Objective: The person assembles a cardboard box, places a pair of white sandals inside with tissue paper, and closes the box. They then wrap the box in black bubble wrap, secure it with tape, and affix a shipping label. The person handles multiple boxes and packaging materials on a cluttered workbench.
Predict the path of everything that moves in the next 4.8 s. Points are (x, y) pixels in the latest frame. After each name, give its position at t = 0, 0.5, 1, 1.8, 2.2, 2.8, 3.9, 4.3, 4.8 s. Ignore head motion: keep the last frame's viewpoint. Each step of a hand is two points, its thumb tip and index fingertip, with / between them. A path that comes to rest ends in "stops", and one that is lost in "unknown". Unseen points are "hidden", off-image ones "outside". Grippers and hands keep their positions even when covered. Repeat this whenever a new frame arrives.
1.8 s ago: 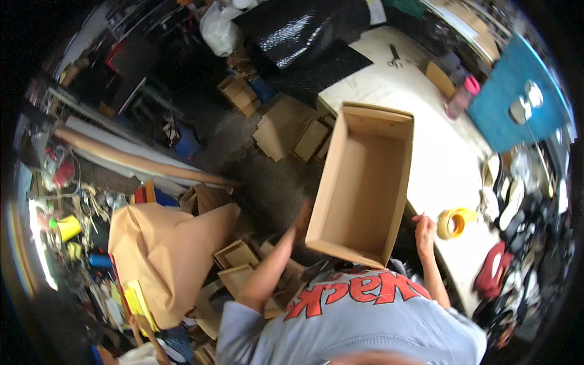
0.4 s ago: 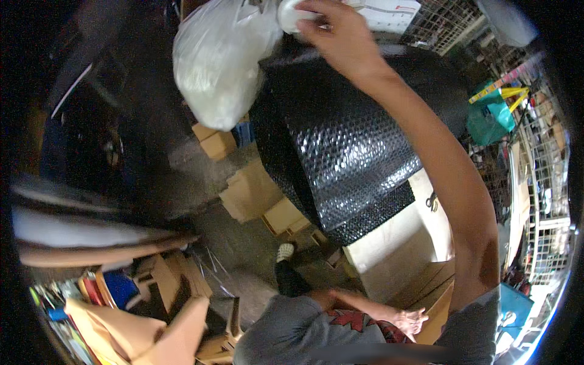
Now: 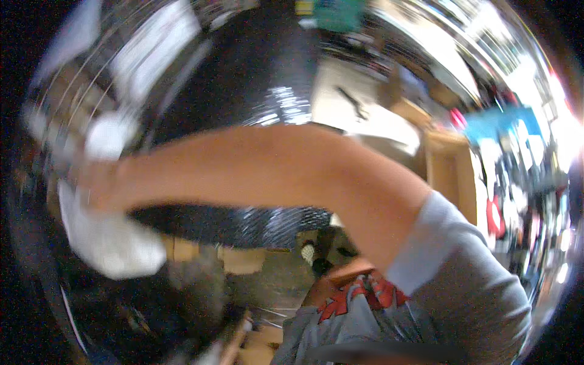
open cardboard shoe box: (451, 178) (439, 181) (417, 176) (388, 169) (383, 157) (390, 167) (425, 192) (412, 188) (408, 181)
nested cardboard boxes: (454, 175) (440, 180) (433, 189) (470, 263) (419, 318) (437, 308) (494, 236) stops
left hand: (420, 282)/(420, 269) (432, 243)/(423, 235) unknown
right hand: (105, 214)/(98, 208) (464, 190)/(473, 179) (455, 193)/(448, 184) (491, 283)/(491, 279) (423, 333)/(423, 334) (451, 323)/(453, 319) (445, 219)/(450, 207) (432, 225)/(443, 206) (430, 218)/(439, 198)

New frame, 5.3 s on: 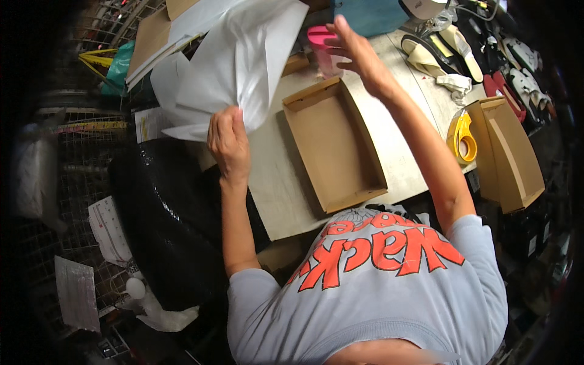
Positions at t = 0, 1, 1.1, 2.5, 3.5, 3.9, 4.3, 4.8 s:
white tissue paper sheet: (228, 73) (329, 161) (329, 161) (352, 154) stops
cream sandal with black sole: (422, 57) (422, 57) (422, 57) (406, 104) (375, 134) (371, 130) (364, 141) (363, 151)
crumpled white cloth: (454, 86) (454, 86) (454, 86) (436, 124) (390, 127) (396, 127) (417, 91) (425, 73)
left hand: (238, 108)/(235, 111) (361, 162)/(349, 127) (358, 168)/(347, 131) (361, 195)/(359, 185) (351, 120)/(365, 110) (349, 117)/(365, 108) (336, 126)/(365, 120) (333, 137)/(366, 131)
right hand: (335, 26)/(326, 34) (386, 135)/(386, 129) (393, 132)/(393, 129) (408, 132)/(421, 107) (395, 145)/(391, 127) (401, 156)/(397, 145) (438, 113)/(434, 102) (448, 99)/(447, 84)

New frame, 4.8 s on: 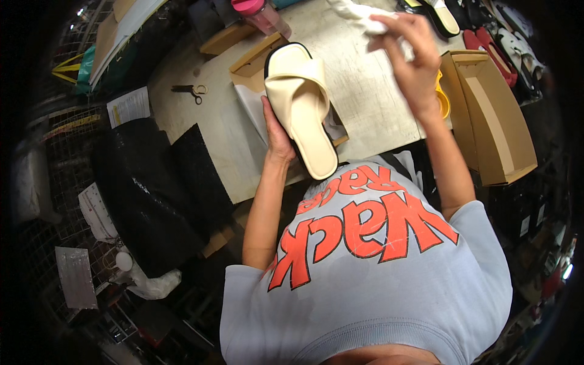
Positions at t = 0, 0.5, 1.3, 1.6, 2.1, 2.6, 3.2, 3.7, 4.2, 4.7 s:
white tissue paper sheet: (254, 111) (254, 111) (272, 123) (251, 126) (216, 142) (276, 101) (283, 106) stops
cream sandal with black sole: (300, 109) (278, 101) (286, 88) (278, 113) (269, 118) hidden hidden hidden hidden hidden
cream sandal with black sole: (443, 16) (443, 16) (443, 16) (443, 16) (443, 16) (443, 16) (415, 6) (344, 76) (356, 82) (356, 82)
crumpled white cloth: (370, 20) (391, 52) (402, 32) stops
white shipping label: hidden hidden hidden hidden hidden hidden outside (362, 63) (396, 70) (367, 66)
left hand: (256, 99)/(302, 88) (232, 96)/(285, 77) (252, 146)/(240, 150) (220, 155)/(216, 156) (185, 181)/(179, 163) (306, 106)/(288, 85) (339, 59)/(341, 55) (335, 73)/(353, 77) (337, 78)/(351, 77) (364, 44)/(361, 28)
right hand: (385, 42)/(376, 23) (393, 77)/(389, 62) (300, 107)/(298, 81) (283, 130)/(286, 112) (272, 136)/(281, 120) (367, 42)/(378, 31) (414, 16)/(422, 35) (353, 80)/(358, 74) (418, 90)/(412, 77) (385, 96)/(383, 86)

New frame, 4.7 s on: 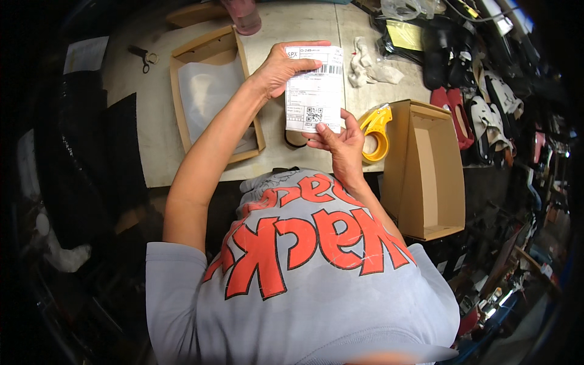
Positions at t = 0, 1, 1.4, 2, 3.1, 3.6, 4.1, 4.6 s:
open cardboard shoe box: (215, 96) (215, 96) (215, 96) (215, 96) (215, 96) (221, 106) (229, 96) (241, 104)
cream sandal with black sole: (296, 137) (296, 137) (304, 97) (306, 93) (314, 93) (251, 80) (238, 98) (259, 119)
crumpled white cloth: (371, 67) (371, 67) (374, 64) (290, 109) (371, 74) (375, 68) stops
white shipping label: (314, 89) (293, 30) (291, 24) stops
left hand: (323, 65)/(329, 48) (292, 98)/(284, 80) (301, 109)/(284, 96) (307, 141)/(291, 117) (290, 160)/(279, 110) (204, 114)/(173, 95) (206, 106)/(192, 87) (217, 104)/(203, 81)
right hand: (322, 124)/(325, 113) (299, 34)/(304, 36) (356, 71)/(357, 61) (301, 126)/(299, 119) (380, 76)/(381, 64) (299, 102)/(307, 65) (244, 138)/(249, 126) (257, 156)/(262, 147)

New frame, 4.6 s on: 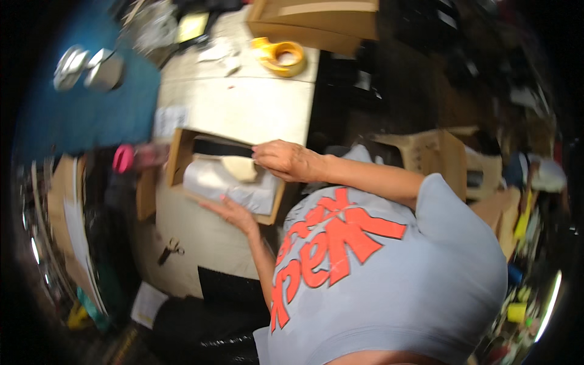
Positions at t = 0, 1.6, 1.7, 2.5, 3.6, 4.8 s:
open cardboard shoe box: (228, 175) (230, 190) (231, 188) (237, 159) (254, 167) (229, 144)
cardboard box lid: hidden (356, 84) (333, 82) (229, 160) (249, 169) (225, 143)
cream sandal with black sole: (230, 157) (233, 176) (233, 176) hidden hidden hidden
black bubble wrap roll: (205, 330) (205, 330) (205, 330) (205, 330) (205, 330) (228, 355)
left hand: (220, 196)/(199, 204) (285, 207)/(239, 223) (288, 205)/(239, 223) (283, 185)/(255, 188) (198, 198)/(213, 190) (259, 345)/(272, 353)
right hand: (266, 167)/(258, 160) (407, 75)/(409, 83) (378, 64)/(375, 75) (238, 142)/(224, 118) (199, 177)/(187, 160) (259, 277)/(254, 284)

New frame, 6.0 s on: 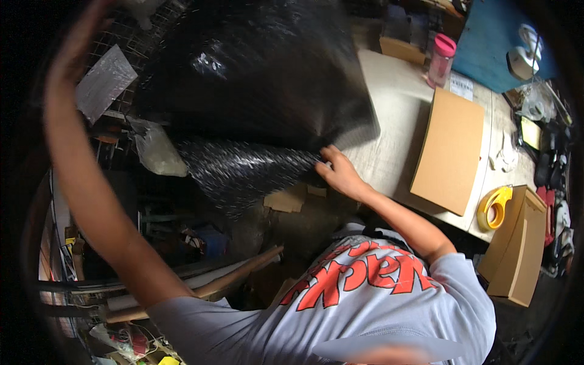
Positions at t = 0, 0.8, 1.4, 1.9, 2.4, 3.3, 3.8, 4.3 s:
open cardboard shoe box: (446, 153) (446, 153) (446, 153) (446, 153) (446, 153) (450, 185) (447, 206) (415, 145)
cardboard box lid: (449, 151) (449, 151) (449, 151) (449, 151) (449, 151) (453, 183) (451, 205) (419, 142)
black bubble wrap roll: (251, 78) (276, 88) (235, 84) (223, 120) (247, 95) (256, 92) stops
right hand: (314, 162)/(318, 154) (319, 142)/(322, 133) (355, 133)/(352, 127) (406, 132)/(402, 124) (377, 135)/(377, 114) (453, 213)/(463, 224) (456, 246)/(452, 235) (437, 181)/(432, 169)

